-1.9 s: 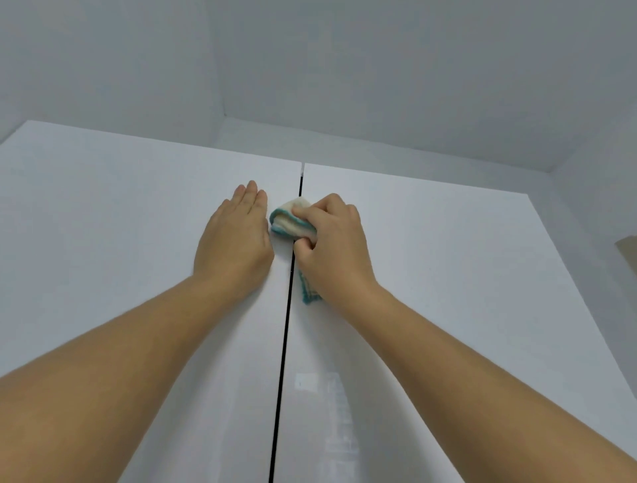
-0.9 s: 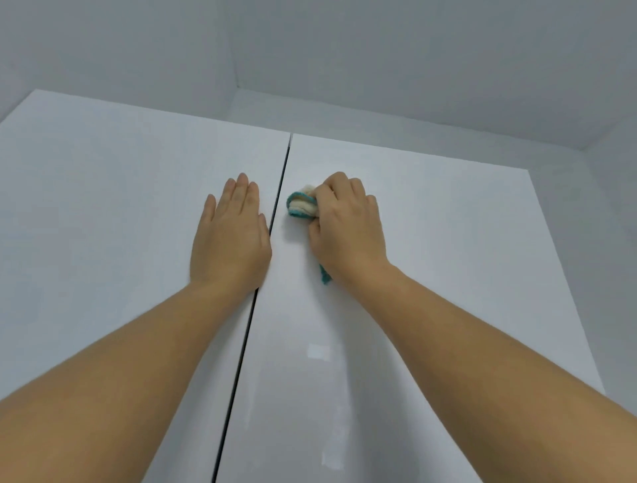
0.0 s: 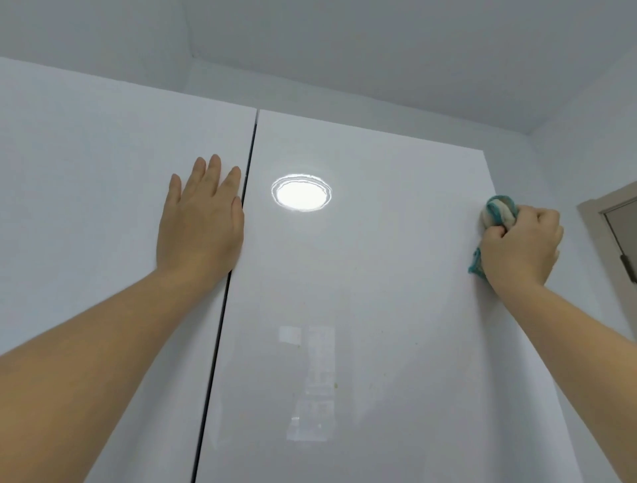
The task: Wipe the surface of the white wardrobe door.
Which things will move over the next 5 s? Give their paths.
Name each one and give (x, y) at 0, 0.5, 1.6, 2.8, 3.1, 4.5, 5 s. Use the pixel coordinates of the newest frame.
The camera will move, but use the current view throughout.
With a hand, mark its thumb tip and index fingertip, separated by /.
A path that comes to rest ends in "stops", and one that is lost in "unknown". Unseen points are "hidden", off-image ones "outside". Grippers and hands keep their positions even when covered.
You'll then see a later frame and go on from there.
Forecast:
white cloth with teal trim: (499, 216) (500, 221) (250, 236) (434, 258) (494, 265) (224, 354) (304, 382)
left hand: (228, 195)/(228, 165) (226, 201)/(229, 165) (213, 196)/(232, 165) (236, 261)/(242, 225) (232, 273)/(234, 233) (205, 276)/(235, 246) (191, 371)/(210, 315)
right hand: (505, 229)/(512, 218) (506, 240)/(496, 233) (271, 263)/(262, 220) (459, 279)/(440, 241) (512, 289)/(504, 250) (251, 384)/(234, 334) (332, 394)/(311, 362)

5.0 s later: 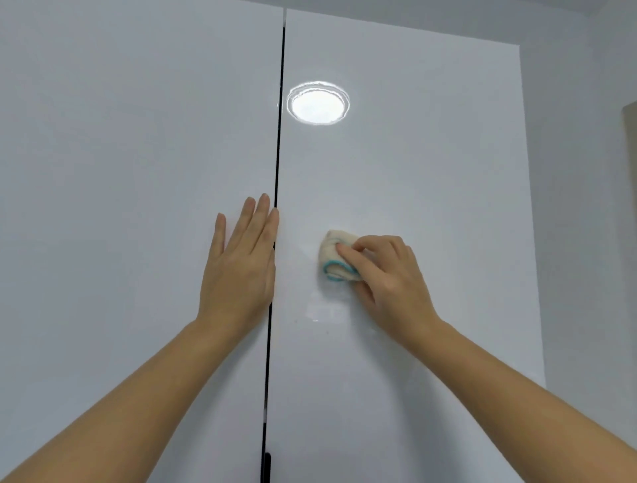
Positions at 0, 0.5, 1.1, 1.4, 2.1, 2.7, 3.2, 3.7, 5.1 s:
white cloth with teal trim: (340, 258) (474, 247) (521, 270) (450, 273) (271, 343) (397, 324) (514, 325) (530, 356) (399, 411)
left hand: (258, 249)/(266, 210) (273, 257)/(269, 219) (270, 256)/(271, 220) (256, 256)/(272, 223) (219, 302)/(235, 255) (251, 341)/(247, 299) (252, 351)/(249, 311) (251, 350)/(247, 311) (253, 423)/(249, 376)
right hand: (361, 266)/(346, 244) (484, 265)/(482, 239) (523, 285)/(530, 264) (454, 291)/(458, 265) (285, 346)/(275, 332) (409, 335)/(402, 311) (519, 343)/(521, 320) (527, 373)/(534, 349) (414, 430)/(403, 403)

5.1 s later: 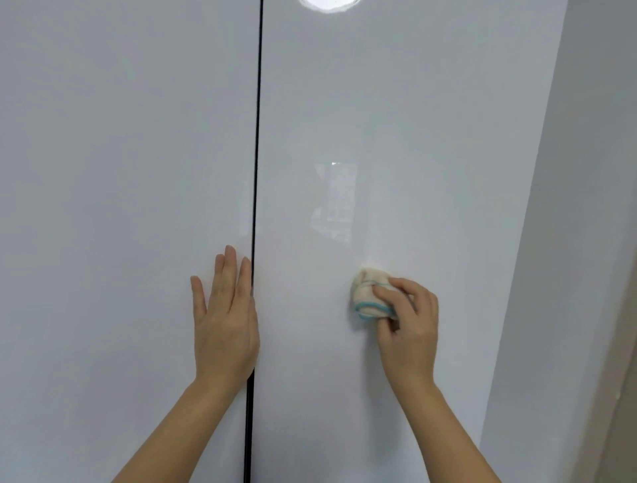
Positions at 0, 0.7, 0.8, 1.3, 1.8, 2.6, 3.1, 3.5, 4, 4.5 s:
white cloth with teal trim: (373, 295) (498, 305) (499, 312) (417, 336) (282, 324) (303, 369) (460, 355) (486, 359) (488, 309) (392, 380)
left hand: (241, 294)/(236, 256) (238, 303)/(236, 259) (238, 303)/(236, 259) (242, 295)/(239, 260) (217, 306)/(238, 268) (244, 347)/(240, 308) (248, 349)/(247, 312) (248, 351)/(246, 313) (249, 353)/(247, 315) (220, 358)/(246, 313)
right hand: (385, 310)/(377, 288) (495, 320)/(504, 298) (494, 327)/(504, 308) (409, 353)/(419, 327) (292, 349)/(285, 314) (321, 373)/(308, 364) (469, 377)/(463, 351) (486, 376)/(492, 352) (493, 332)/(495, 304) (386, 395)/(398, 371)

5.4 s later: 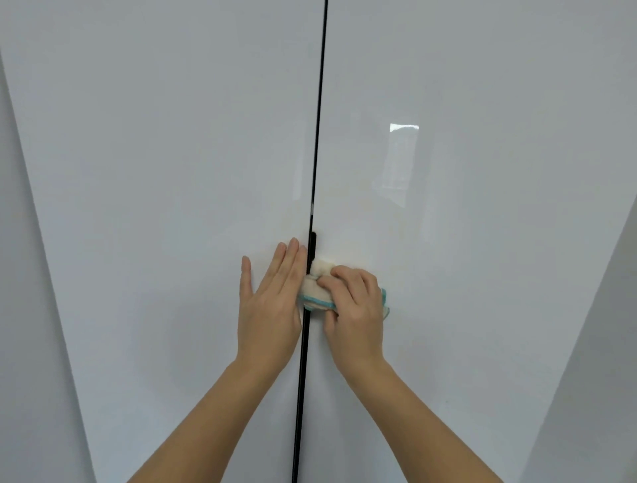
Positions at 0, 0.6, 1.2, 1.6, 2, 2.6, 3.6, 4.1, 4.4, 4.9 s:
white cloth with teal trim: (320, 289) (317, 336) (325, 304) (478, 273) (572, 309) (369, 310) (454, 332) (551, 358) (521, 363) (337, 355)
left hand: (283, 286)/(296, 245) (289, 348)/(288, 311) (302, 361)/(292, 320) (305, 366)/(298, 324) (304, 366)/(299, 324) (301, 368)/(297, 326) (304, 369)/(297, 328) (303, 368)/(298, 328) (304, 371)/(296, 328) (293, 383)/(302, 333)
right hand: (336, 291)/(324, 278) (334, 344)/(320, 329) (345, 315)/(331, 298) (492, 290)/(494, 261) (571, 332)/(590, 308) (379, 324)/(379, 299) (457, 346)/(465, 334) (546, 372)/(562, 366) (513, 375)/(530, 365) (339, 367)/(341, 351)

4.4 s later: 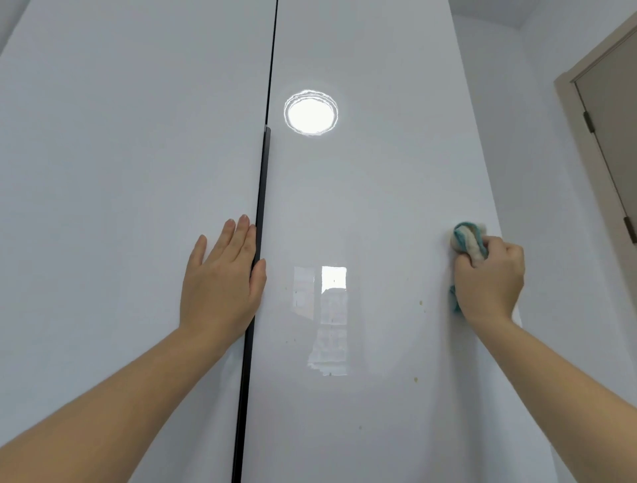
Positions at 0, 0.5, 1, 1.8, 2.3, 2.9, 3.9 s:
white cloth with teal trim: (469, 243) (294, 246) (266, 284) (421, 253) (493, 288) (307, 318) (266, 337)
left hand: (257, 260)/(247, 227) (244, 258)/(255, 225) (234, 263)/(254, 228) (258, 265)/(247, 223) (257, 266)/(248, 226) (245, 256)/(252, 225) (213, 298)/(220, 266)
right hand: (467, 256)/(476, 245) (298, 267)/(299, 240) (276, 299)/(271, 276) (425, 265)/(429, 246) (493, 304)/(506, 286) (321, 333)/(314, 304) (286, 339)/(268, 323)

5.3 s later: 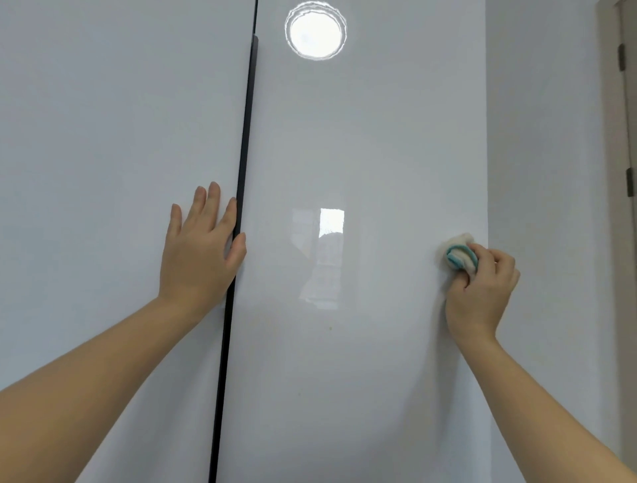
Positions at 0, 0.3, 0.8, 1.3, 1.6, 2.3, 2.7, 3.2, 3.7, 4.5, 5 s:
white cloth with teal trim: (459, 256) (452, 176) (286, 276) (242, 347) (247, 408) (438, 312) (287, 334) (238, 448) (439, 339) (237, 441) outside
left hand: (235, 232)/(227, 205) (236, 232)/(227, 205) (233, 231)/(229, 204) (232, 250)/(227, 215) (233, 275)/(225, 235) (232, 277)/(226, 238) (233, 277)/(226, 239) (231, 275)/(223, 237) (228, 276)/(221, 239) (227, 340)/(220, 298) (218, 409)/(212, 358)
right hand: (470, 272)/(471, 245) (462, 189)/(464, 168) (303, 287)/(292, 264) (256, 350)/(242, 333) (266, 393)/(247, 395) (438, 333)/(444, 302) (304, 348)/(292, 319) (256, 433)/(237, 431) (460, 364)/(443, 328) (255, 439)/(238, 417) outside

